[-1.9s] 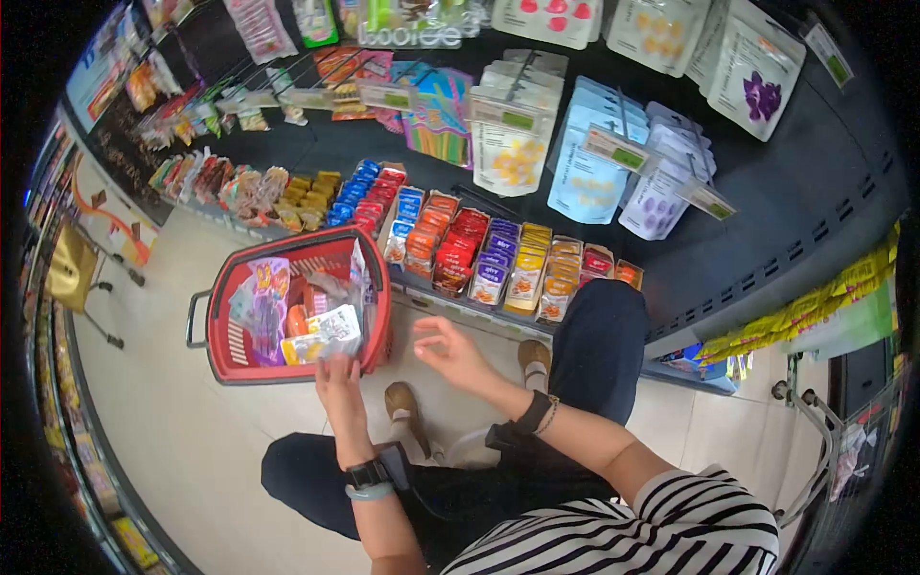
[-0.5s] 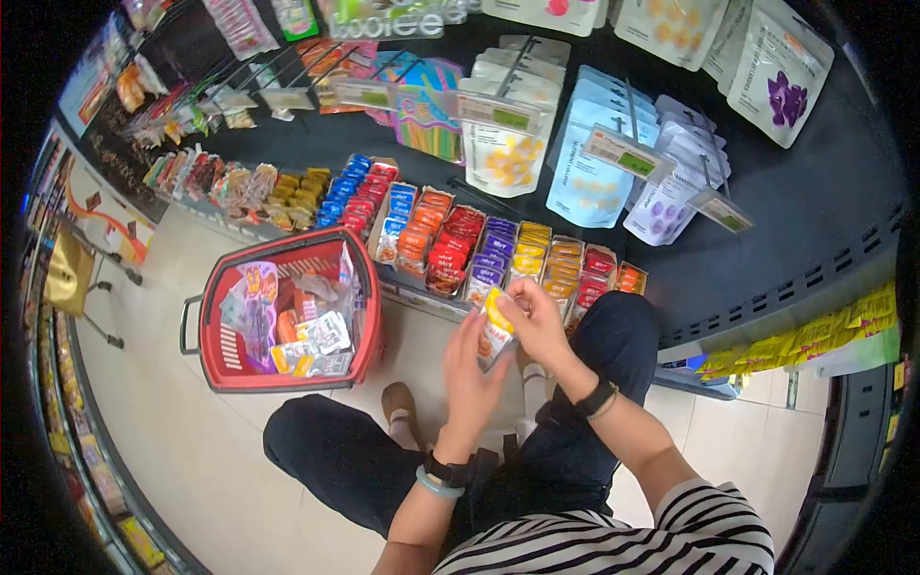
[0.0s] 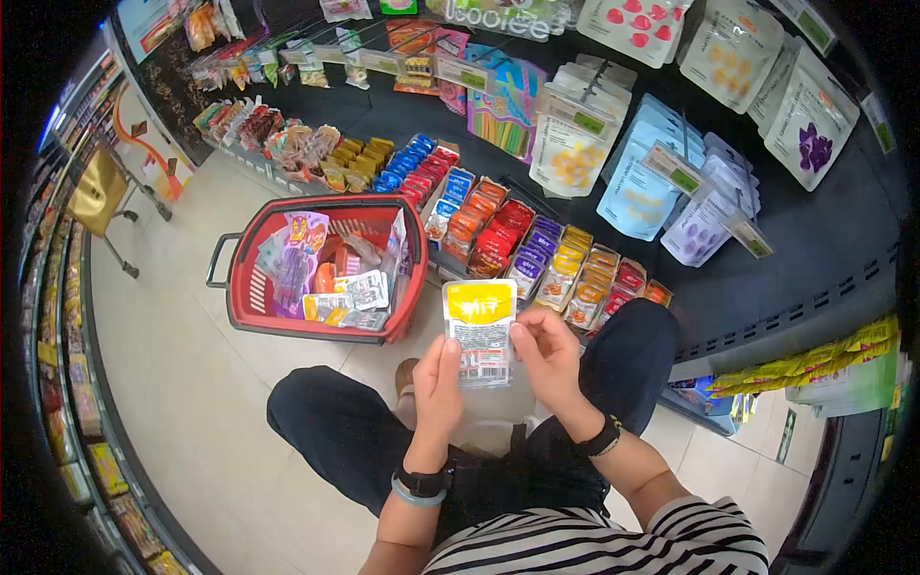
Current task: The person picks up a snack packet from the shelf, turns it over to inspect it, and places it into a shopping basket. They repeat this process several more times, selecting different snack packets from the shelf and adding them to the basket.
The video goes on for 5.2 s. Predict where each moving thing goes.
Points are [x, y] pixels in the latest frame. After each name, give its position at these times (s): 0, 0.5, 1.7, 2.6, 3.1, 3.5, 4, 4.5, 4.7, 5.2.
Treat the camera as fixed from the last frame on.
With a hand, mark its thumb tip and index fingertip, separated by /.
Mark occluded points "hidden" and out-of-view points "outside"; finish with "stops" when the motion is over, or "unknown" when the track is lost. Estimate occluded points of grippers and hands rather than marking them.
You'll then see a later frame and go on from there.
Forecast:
yellow and silver snack packet: [480, 332] [435, 327] [370, 291] [370, 291] [370, 291] [370, 291] hidden hidden hidden hidden
yellow and silver snack packet: [555, 289] [555, 289] [557, 286] [469, 343] [456, 362] [451, 341] [353, 296] stops
left hand: [450, 341]/[472, 338] [412, 339]/[428, 328] [551, 305]/[550, 301] [435, 331]/[446, 330] [388, 353]/[422, 343] [428, 353]/[429, 338] [420, 326]/[433, 322] [553, 306]/[554, 304] [556, 307]/[549, 303] [548, 318]/[543, 314]
right hand: [513, 332]/[513, 328] [461, 350]/[468, 325] [564, 277]/[572, 264] [480, 363]/[480, 357] [468, 391]/[467, 386] [461, 368]/[460, 357] [480, 342]/[482, 319] [567, 267]/[581, 248] [570, 273]/[580, 250] [571, 267]/[573, 251]

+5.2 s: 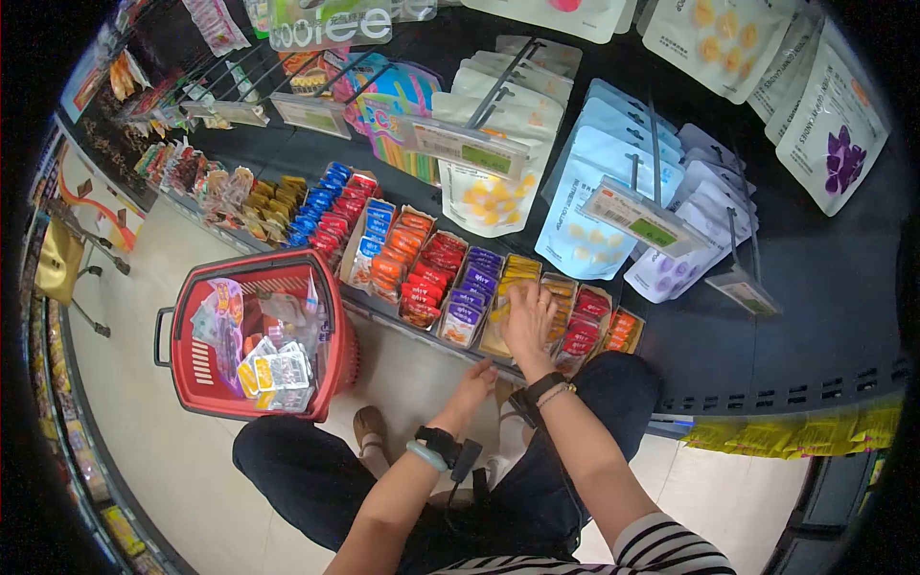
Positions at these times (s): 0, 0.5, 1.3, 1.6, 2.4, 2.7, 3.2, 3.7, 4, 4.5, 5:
yellow and silver snack packet: [505, 305] [473, 355] [331, 331] [282, 350] [288, 367] [288, 367] [288, 367] [288, 367] [288, 367] hidden hidden
yellow and silver snack packet: hidden hidden hidden hidden [507, 300] [510, 298] [459, 335] [343, 340] [320, 353] [285, 366] [289, 368]
left hand: [494, 370]/[490, 360] [466, 355]/[464, 330] [294, 339]/[291, 306] [258, 363]/[235, 325] [469, 401]/[477, 365] [462, 401]/[467, 365] [449, 369]/[440, 325] [310, 337]/[311, 315] [282, 353]/[285, 331] [276, 361]/[241, 348] [490, 341]/[476, 315]
right hand: [514, 310]/[515, 291] [472, 332]/[478, 316] [334, 344]/[338, 344] [325, 365]/[323, 344] [517, 319]/[508, 283] [513, 314]/[508, 286] [459, 314]/[465, 300] [351, 343]/[358, 341] [327, 354]/[338, 358] [328, 379]/[327, 343] [507, 314]/[513, 286]

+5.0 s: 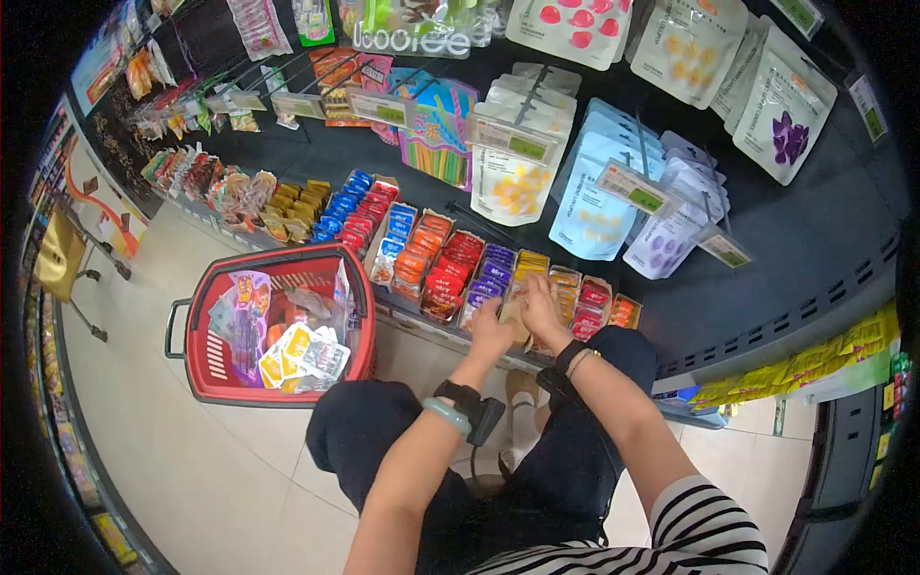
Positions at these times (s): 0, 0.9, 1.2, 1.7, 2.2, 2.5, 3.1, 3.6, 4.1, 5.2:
yellow and silver snack packet: [523, 287] [517, 289] [466, 296] [375, 326] [286, 345] [272, 351] stops
yellow and silver snack packet: hidden hidden hidden hidden hidden hidden [530, 269] [529, 275] [504, 299] [343, 344]
left hand: [511, 320]/[497, 300] [532, 302]/[514, 268] [462, 270]/[477, 272] [325, 308]/[367, 295] [298, 337]/[254, 353] [382, 313]/[344, 299] [500, 314]/[484, 304] [501, 314]/[489, 306] [485, 311]/[477, 293] [306, 318]/[324, 308]
right hand: [523, 299]/[527, 275] [528, 275]/[529, 269] [502, 261]/[495, 262] [404, 342]/[404, 342] [366, 348]/[359, 325] [440, 291]/[443, 276] [524, 299]/[527, 279] [517, 299]/[523, 280] [512, 285]/[518, 294] [356, 349]/[362, 336]

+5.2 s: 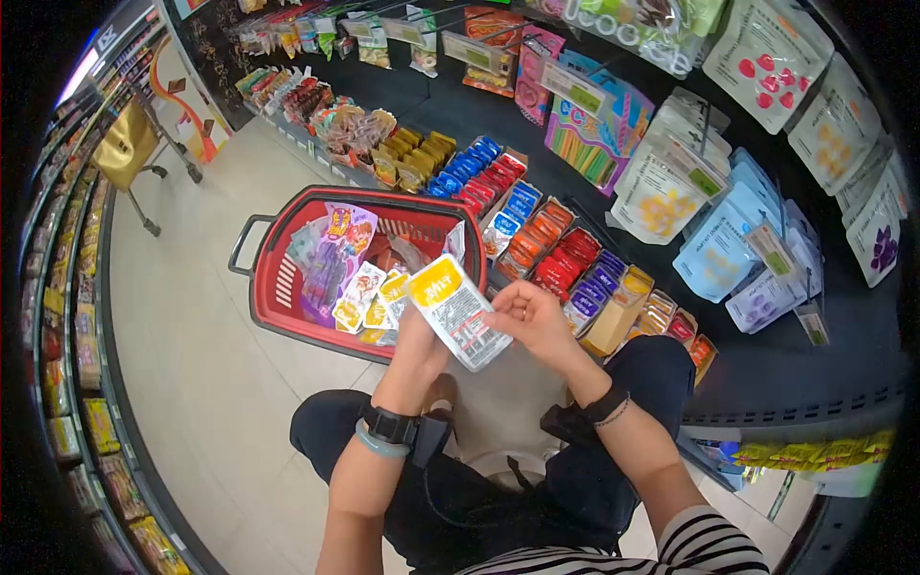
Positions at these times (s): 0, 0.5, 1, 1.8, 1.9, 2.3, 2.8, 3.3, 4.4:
yellow and silver snack packet: [459, 312] [453, 297] [435, 306] [412, 318] [412, 318] [412, 318] [412, 318] hidden hidden
yellow and silver snack packet: hidden hidden hidden [627, 294] [624, 297] [605, 310] [544, 303] [455, 291] [386, 312]
left hand: [435, 275]/[456, 270] [412, 273]/[423, 265] [445, 278]/[420, 254] [612, 322]/[614, 317] [611, 323]/[614, 318] [616, 321]/[612, 297] [549, 289]/[551, 280] [444, 284]/[443, 270] [600, 327]/[597, 320]
right hand: [486, 323]/[494, 311] [479, 306]/[489, 304] [509, 308]/[512, 301] [634, 307]/[642, 289] [637, 309]/[640, 295] [633, 297]/[632, 299] [575, 315]/[575, 318] [506, 307]/[503, 304] [594, 343]/[603, 337]

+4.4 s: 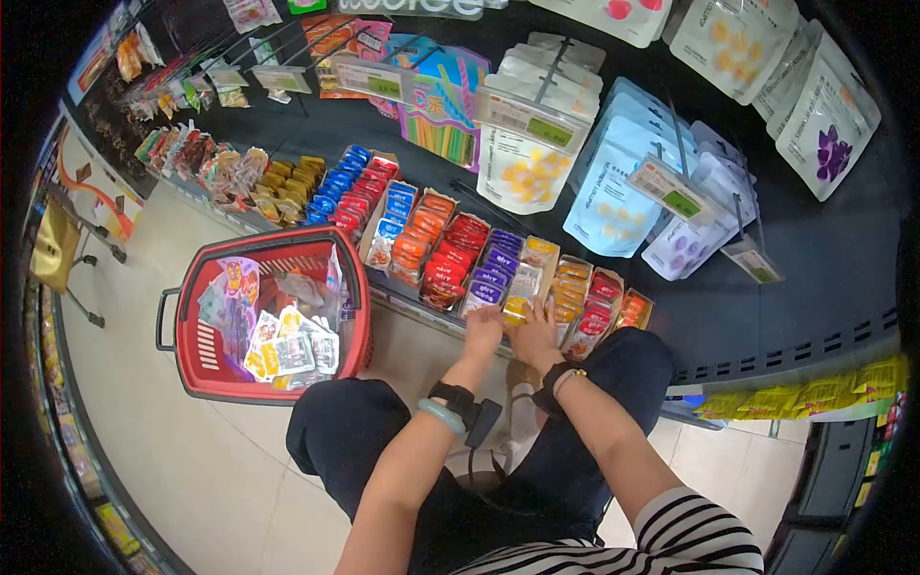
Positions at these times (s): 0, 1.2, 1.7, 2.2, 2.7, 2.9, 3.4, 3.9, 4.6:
yellow and silver snack packet: [522, 295] [417, 321] [357, 327] [297, 345] stops
yellow and silver snack packet: hidden hidden hidden [518, 300] [518, 300] [521, 297] [520, 296] [527, 279] [430, 312]
left hand: [503, 314]/[500, 307] [390, 342]/[391, 319] [336, 350]/[331, 326] [355, 339]/[324, 321] [495, 332]/[498, 319] [494, 351]/[509, 329] [496, 363]/[499, 351] [495, 365]/[496, 346] [419, 308]/[412, 292]
right hand: [509, 328]/[519, 318] [440, 318]/[441, 313] [371, 326]/[370, 319] [400, 342]/[404, 325] [524, 325]/[525, 318] [523, 328]/[524, 323] [516, 334]/[520, 328] [514, 314]/[521, 297] [464, 314]/[473, 286]

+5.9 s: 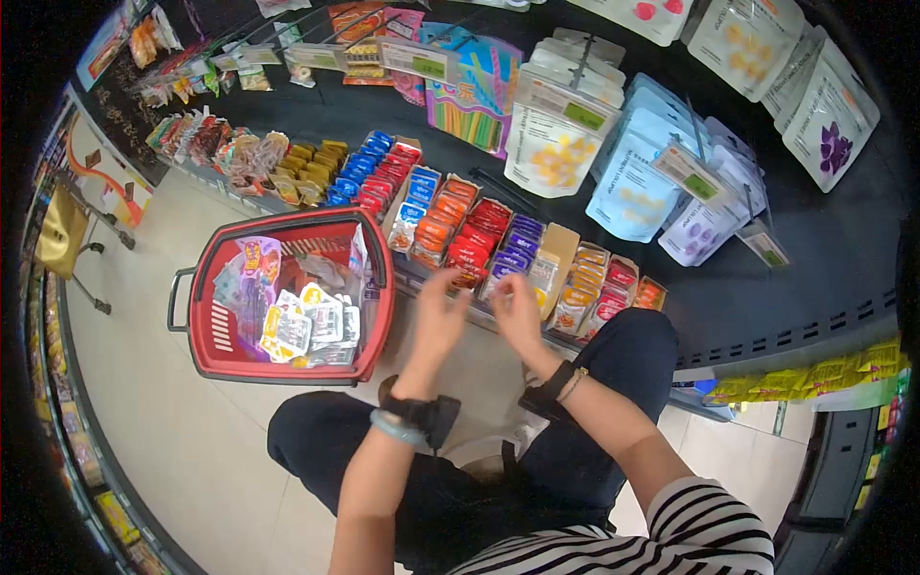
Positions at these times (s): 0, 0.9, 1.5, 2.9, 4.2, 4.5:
yellow and silver snack packet: [540, 282] [541, 275] [540, 276] [424, 337] [444, 284] [440, 285]
left hand: [464, 293]/[456, 270] [521, 335]/[526, 313] [521, 333]/[522, 315] [440, 338]/[425, 303] [449, 276]/[441, 259] [449, 281]/[441, 259]
right hand: [497, 292]/[502, 285] [535, 318]/[538, 307] [528, 317]/[533, 300] [450, 310]/[456, 309] [457, 253]/[465, 258] [455, 257]/[463, 260]

